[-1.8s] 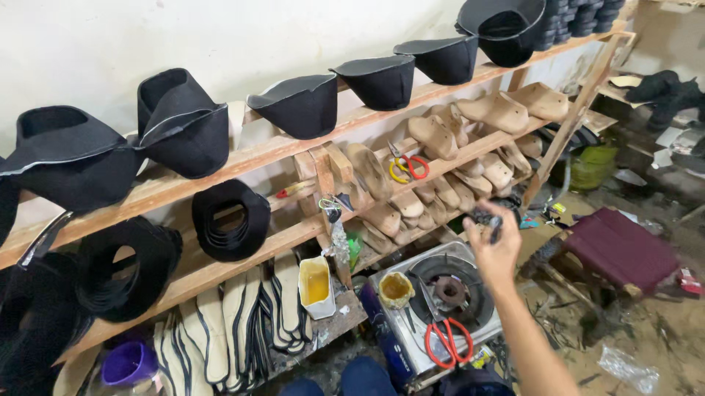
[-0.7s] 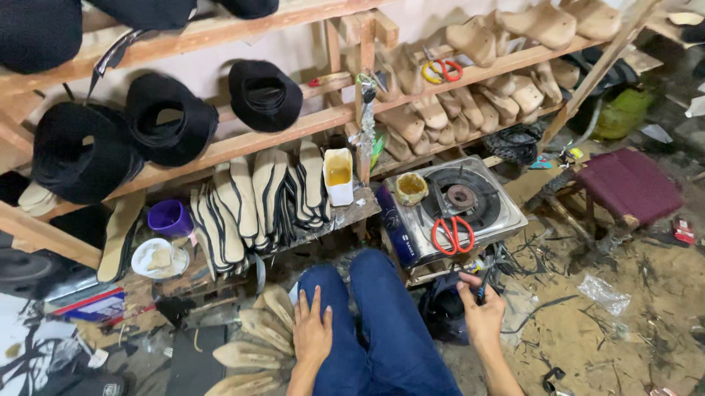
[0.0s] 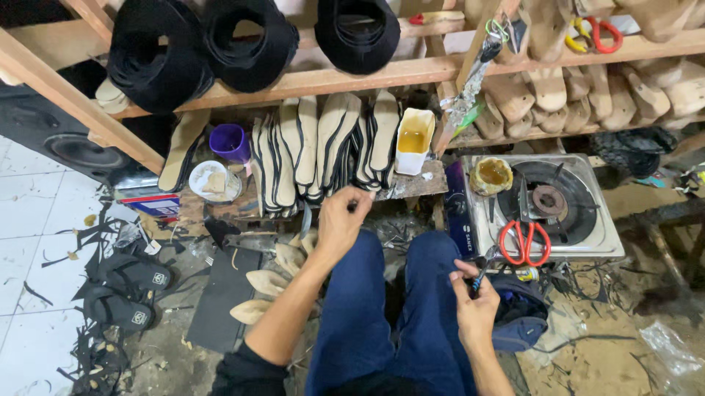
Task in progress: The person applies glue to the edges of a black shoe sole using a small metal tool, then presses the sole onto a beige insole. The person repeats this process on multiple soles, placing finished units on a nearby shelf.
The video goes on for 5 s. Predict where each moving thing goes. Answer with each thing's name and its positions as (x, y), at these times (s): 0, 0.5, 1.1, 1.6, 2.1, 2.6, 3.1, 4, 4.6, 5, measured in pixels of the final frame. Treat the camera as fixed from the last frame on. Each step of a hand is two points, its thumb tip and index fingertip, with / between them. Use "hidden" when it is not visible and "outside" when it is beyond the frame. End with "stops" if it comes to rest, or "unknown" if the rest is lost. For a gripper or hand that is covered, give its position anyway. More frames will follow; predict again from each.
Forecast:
small blue and black glue brush: (478, 279) (500, 282) (478, 259) (452, 278) (454, 248) (506, 179) (530, 166) (392, 244) (398, 243) (388, 257)
black shoe upper with white edge: (357, 33) (358, 25) (408, 274) (341, 348) (346, 319) (330, 306) (323, 303) (339, 256) (351, 271) (357, 270)
left hand: (368, 197)/(366, 199) (351, 35)/(323, 35) (392, 254)/(380, 251) (377, 269)/(380, 258) (408, 279)/(401, 247) (371, 266)/(364, 239) (364, 268)/(355, 242) (365, 259)/(369, 235) stops
right hand: (454, 275)/(458, 264) (471, 278)/(475, 268) (447, 265)/(443, 254) (416, 279)/(419, 267) (429, 266)/(432, 251) (516, 187)/(517, 178) (531, 174)/(538, 175) (397, 258)/(396, 253) (406, 259)/(413, 256) (402, 273)/(402, 270)

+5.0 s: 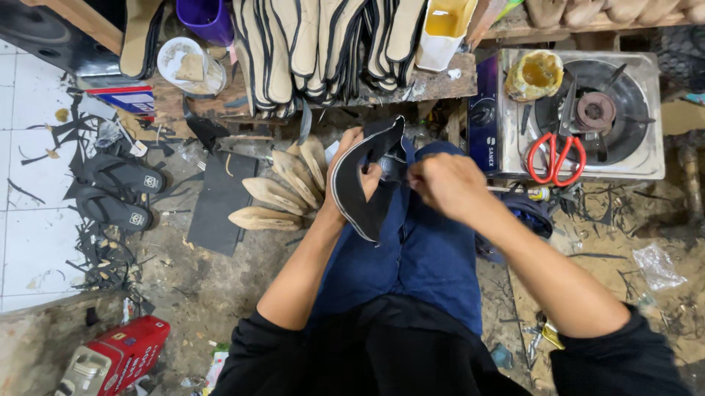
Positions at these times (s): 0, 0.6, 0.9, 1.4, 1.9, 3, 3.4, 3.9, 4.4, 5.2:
small blue and black glue brush: (401, 163) (411, 182) (410, 171) (409, 177) (557, 75) (497, 121) (383, 159) (390, 173) (400, 176) (405, 150)
black shoe upper with white edge: (363, 176) (377, 176) (367, 180) (369, 179) (346, 191) (325, 185) (328, 188) (329, 191) (333, 193) (357, 190)
left hand: (375, 164)/(379, 132) (380, 167)/(385, 131) (380, 166)/(378, 133) (379, 166)/(376, 135) (372, 163)/(365, 132) (361, 165)/(350, 132) (362, 168)/(352, 130) (367, 172)/(356, 130) (369, 172)/(359, 130) (366, 163)/(366, 133)
right hand: (416, 181)/(416, 178) (427, 180)/(427, 179) (425, 176)/(427, 175) (425, 185)/(425, 182) (571, 74)/(570, 72) (508, 152)/(512, 130) (393, 168)/(389, 157) (411, 188)/(401, 177) (416, 186)/(409, 180) (418, 166)/(416, 156)

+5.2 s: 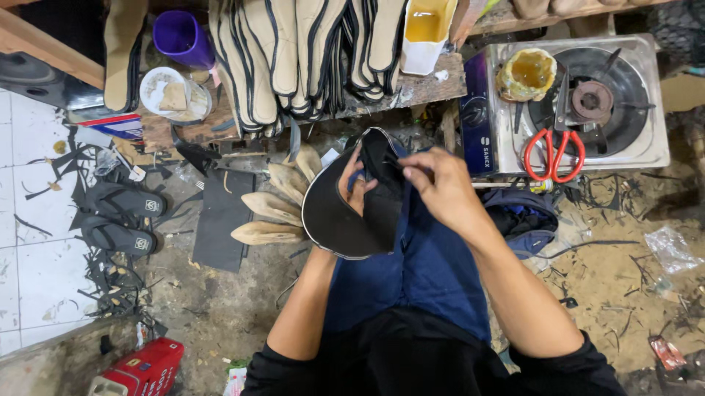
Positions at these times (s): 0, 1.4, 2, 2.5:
small blue and black glue brush: (394, 162) (441, 149) (459, 84) (423, 20)
black shoe upper with white edge: (350, 204) (404, 235) (356, 221) (302, 219)
left hand: (357, 175)/(355, 146) (392, 176)/(368, 156) (383, 176)/(381, 162) (367, 173)/(367, 168)
right hand: (409, 177)/(406, 166) (416, 192)/(447, 137) (460, 114)/(456, 98) (436, 2)/(439, 2)

